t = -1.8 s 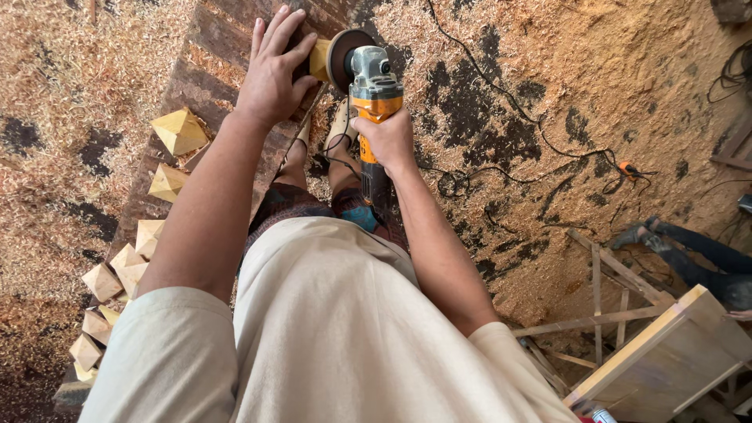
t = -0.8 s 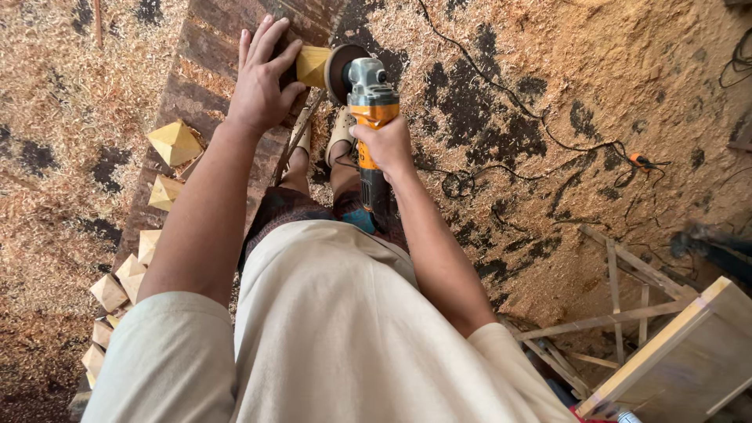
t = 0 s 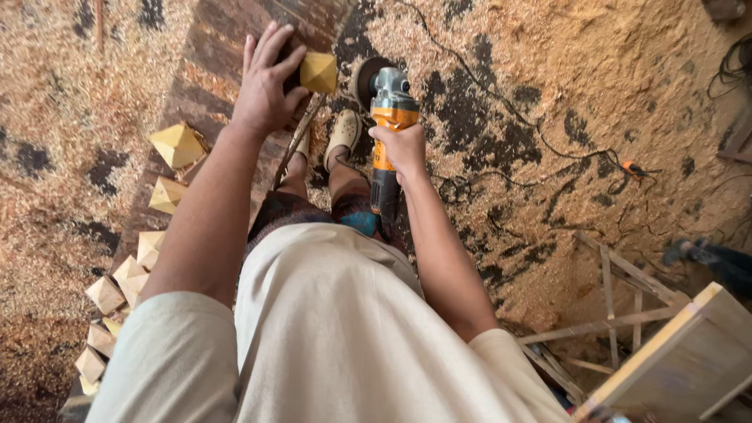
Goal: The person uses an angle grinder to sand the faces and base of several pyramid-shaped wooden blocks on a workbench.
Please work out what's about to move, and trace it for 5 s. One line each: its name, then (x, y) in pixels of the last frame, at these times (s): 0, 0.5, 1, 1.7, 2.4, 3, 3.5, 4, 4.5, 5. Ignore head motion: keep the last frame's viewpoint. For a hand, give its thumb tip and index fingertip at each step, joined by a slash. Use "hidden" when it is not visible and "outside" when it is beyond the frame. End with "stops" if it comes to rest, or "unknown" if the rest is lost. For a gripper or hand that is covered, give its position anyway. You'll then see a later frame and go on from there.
orange angle grinder: (392, 118) (372, 116) (366, 112) (411, 131) (368, 116) (372, 117) (385, 114) (392, 121) (363, 116) (379, 115)
yellow wooden pyramid block: (318, 73) (315, 72) (314, 72) (300, 77) (311, 79) (310, 79) (311, 80) (305, 81) (303, 81) (309, 81)
left hand: (305, 90)/(301, 46) (304, 92)/(302, 48) (305, 92)/(304, 49) (294, 96)/(275, 53) (301, 100)/(293, 58) (301, 102)/(293, 59) (304, 103)/(290, 62) (292, 96)/(294, 56) (301, 105)/(291, 62) (303, 103)/(292, 61)
right hand: (373, 133)/(380, 125) (354, 130)/(359, 121) (349, 126)/(353, 120) (393, 144)/(398, 137) (350, 133)/(352, 123) (352, 135)/(354, 121) (366, 128)/(372, 121) (372, 137)/(380, 128) (344, 130)/(346, 122) (360, 130)/(367, 123)

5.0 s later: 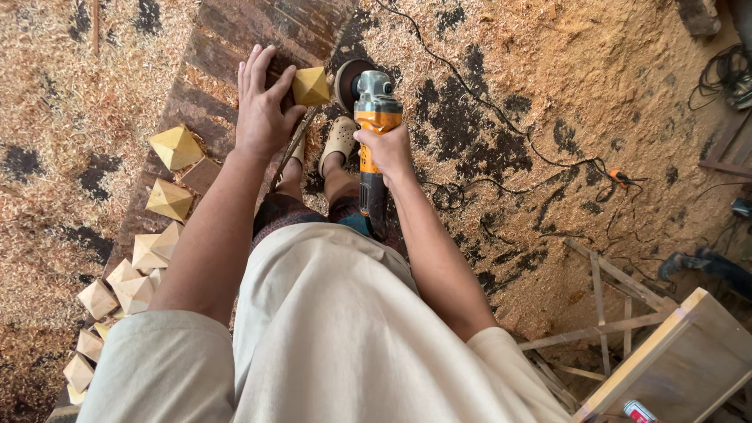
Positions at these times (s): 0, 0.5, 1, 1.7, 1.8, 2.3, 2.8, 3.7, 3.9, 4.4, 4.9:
orange angle grinder: (377, 121) (370, 122) (393, 131) (364, 125) (360, 124) (379, 125) (409, 131) (345, 102) (333, 107) (376, 116) (403, 124)
yellow wooden pyramid block: (310, 86) (309, 88) (302, 82) (307, 92) (306, 91) (313, 92) (300, 85) (208, 235) stops
yellow-tan wooden pyramid block: (169, 200) (169, 200) (169, 200) (169, 200) (169, 200) (169, 200) (169, 200) (169, 200) (169, 200) (174, 191) (151, 154)
left hand: (302, 108)/(292, 68) (302, 113)/(294, 71) (303, 109)/(290, 59) (298, 114)/(293, 74) (300, 116)/(295, 75) (302, 115)/(295, 74) (304, 115)/(275, 78) (234, 241)/(184, 239) (221, 252)/(178, 242) (193, 205)/(154, 181) (184, 171)/(137, 144)
right hand: (358, 135)/(364, 129) (352, 139)/(356, 132) (375, 147)/(381, 141) (346, 140)/(349, 132) (342, 140)/(344, 130) (358, 139)/(365, 131) (391, 144)/(397, 135) (334, 126)/(332, 110) (322, 131)/(320, 114) (362, 137)/(362, 122) (385, 144)/(387, 129)

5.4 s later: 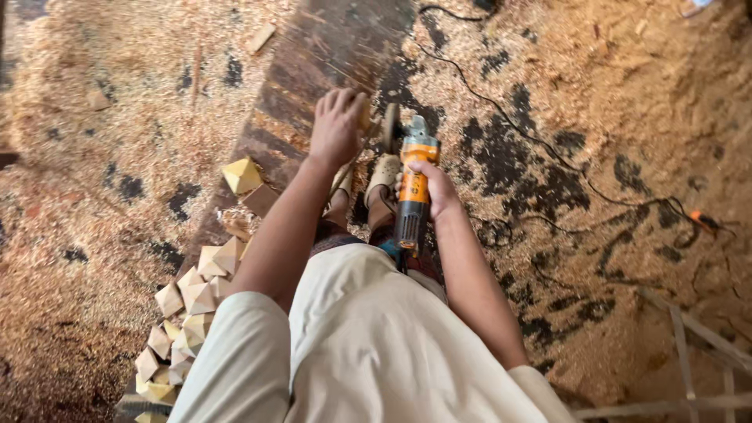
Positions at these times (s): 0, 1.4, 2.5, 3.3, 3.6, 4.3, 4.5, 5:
left hand: (359, 125)/(364, 93) (352, 131)/(356, 99) (345, 138)/(353, 107) (340, 132)/(355, 107) (341, 144)/(355, 108) (349, 138)/(352, 103) (347, 140)/(353, 108) (347, 142)/(353, 110)
right hand: (413, 165)/(404, 165) (409, 153)/(391, 155) (413, 163)/(394, 158) (406, 158)/(390, 161) (410, 163)/(390, 160) (414, 168)/(398, 167) (405, 164)/(389, 164) (404, 161)/(389, 167)

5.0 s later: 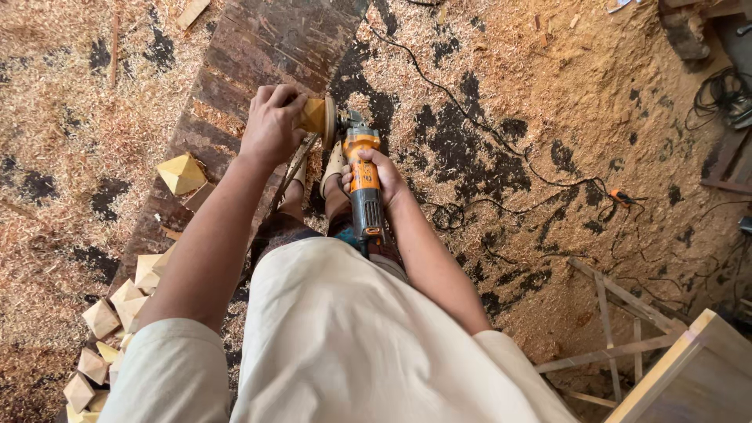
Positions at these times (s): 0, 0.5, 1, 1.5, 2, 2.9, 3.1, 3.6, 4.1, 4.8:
orange angle grinder: (361, 148) (361, 145) (386, 159) (367, 152) (364, 145) (365, 147) (360, 148) (367, 148) (385, 148) (360, 147)
left hand: (299, 133)/(304, 99) (297, 133)/(303, 97) (311, 137)/(276, 97) (299, 132)/(305, 97) (299, 133)/(306, 98) (300, 135)/(296, 95) (299, 134)/(297, 95) (299, 136)/(297, 97) (307, 137)/(286, 97) (299, 137)/(293, 98)
right hand: (361, 153)/(346, 159) (361, 152)/(344, 150) (387, 165)/(369, 164) (367, 158)/(348, 155) (364, 150)/(346, 150) (350, 165)/(352, 155) (344, 164)/(347, 155) (349, 163)/(354, 156) (367, 162)/(374, 157) (344, 163)/(347, 156)

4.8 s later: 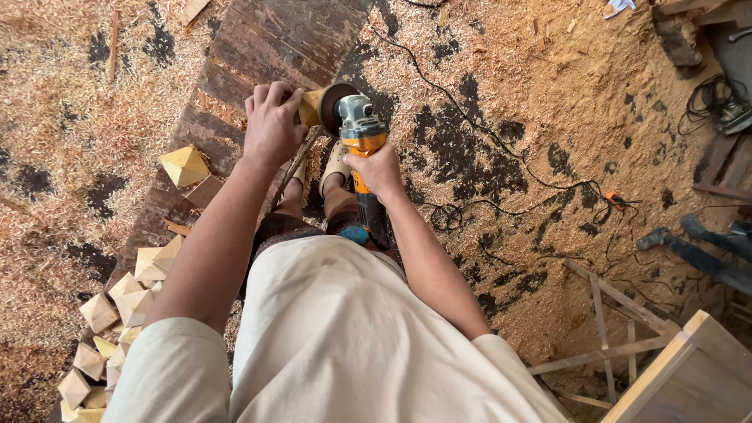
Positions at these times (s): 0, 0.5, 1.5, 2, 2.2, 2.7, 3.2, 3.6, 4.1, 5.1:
orange angle grinder: (364, 142) (389, 143) (382, 140) (363, 136) (380, 134) (385, 137) (361, 139) (377, 136) (399, 136) (384, 141)
yellow-tan wooden pyramid block: (310, 107) (299, 100) (312, 108) (307, 107) (311, 110) (311, 105) (305, 109) (311, 109) (284, 170) (172, 295)
left hand: (303, 131)/(298, 92) (294, 121)/(275, 73) (305, 132)/(292, 94) (303, 132)/(293, 94) (299, 131)/(294, 90) (310, 129)/(290, 87) (306, 133)/(292, 96) (304, 134)/(290, 95) (293, 193)/(257, 168) (227, 219)/(200, 201)
right hand: (349, 158)/(352, 151) (371, 158)/(377, 153) (364, 155)/(370, 149) (346, 153)/(349, 143) (362, 151)/(370, 143) (370, 156)/(375, 150) (346, 158)/(349, 150) (360, 154)/(366, 147) (384, 152)/(387, 142) (371, 159)/(373, 145)

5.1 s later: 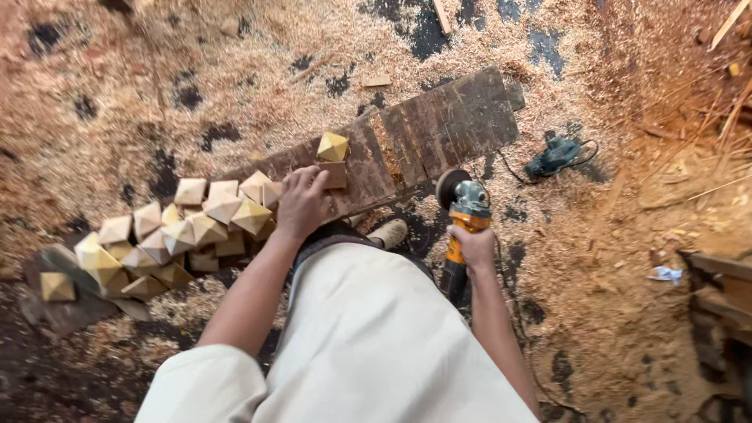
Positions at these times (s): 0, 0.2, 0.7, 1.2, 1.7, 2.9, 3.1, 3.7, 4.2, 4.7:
orange angle grinder: (468, 221) (472, 236) (470, 250) (471, 233) (458, 220) (458, 228) (466, 241) (452, 219) stops
brown wooden pyramid block: (333, 175) (334, 169) (371, 185) (437, 159) (447, 169) (434, 164) (433, 162) (439, 173) stops
left hand: (326, 195)/(323, 171) (321, 187)/(328, 165) (365, 183)/(369, 178) (426, 160)/(444, 139) (433, 171)/(451, 157) (426, 168)/(448, 149) (426, 172)/(434, 143) (424, 173)/(446, 160) stops
right hand: (451, 226)/(457, 220) (455, 242)/(461, 234) (454, 250)/(460, 247) (457, 235)/(461, 228) (457, 220)/(443, 209) (459, 229)/(443, 220) (465, 241)/(449, 236) (453, 221)/(437, 213) (452, 220)/(435, 213) (447, 222)/(431, 219)

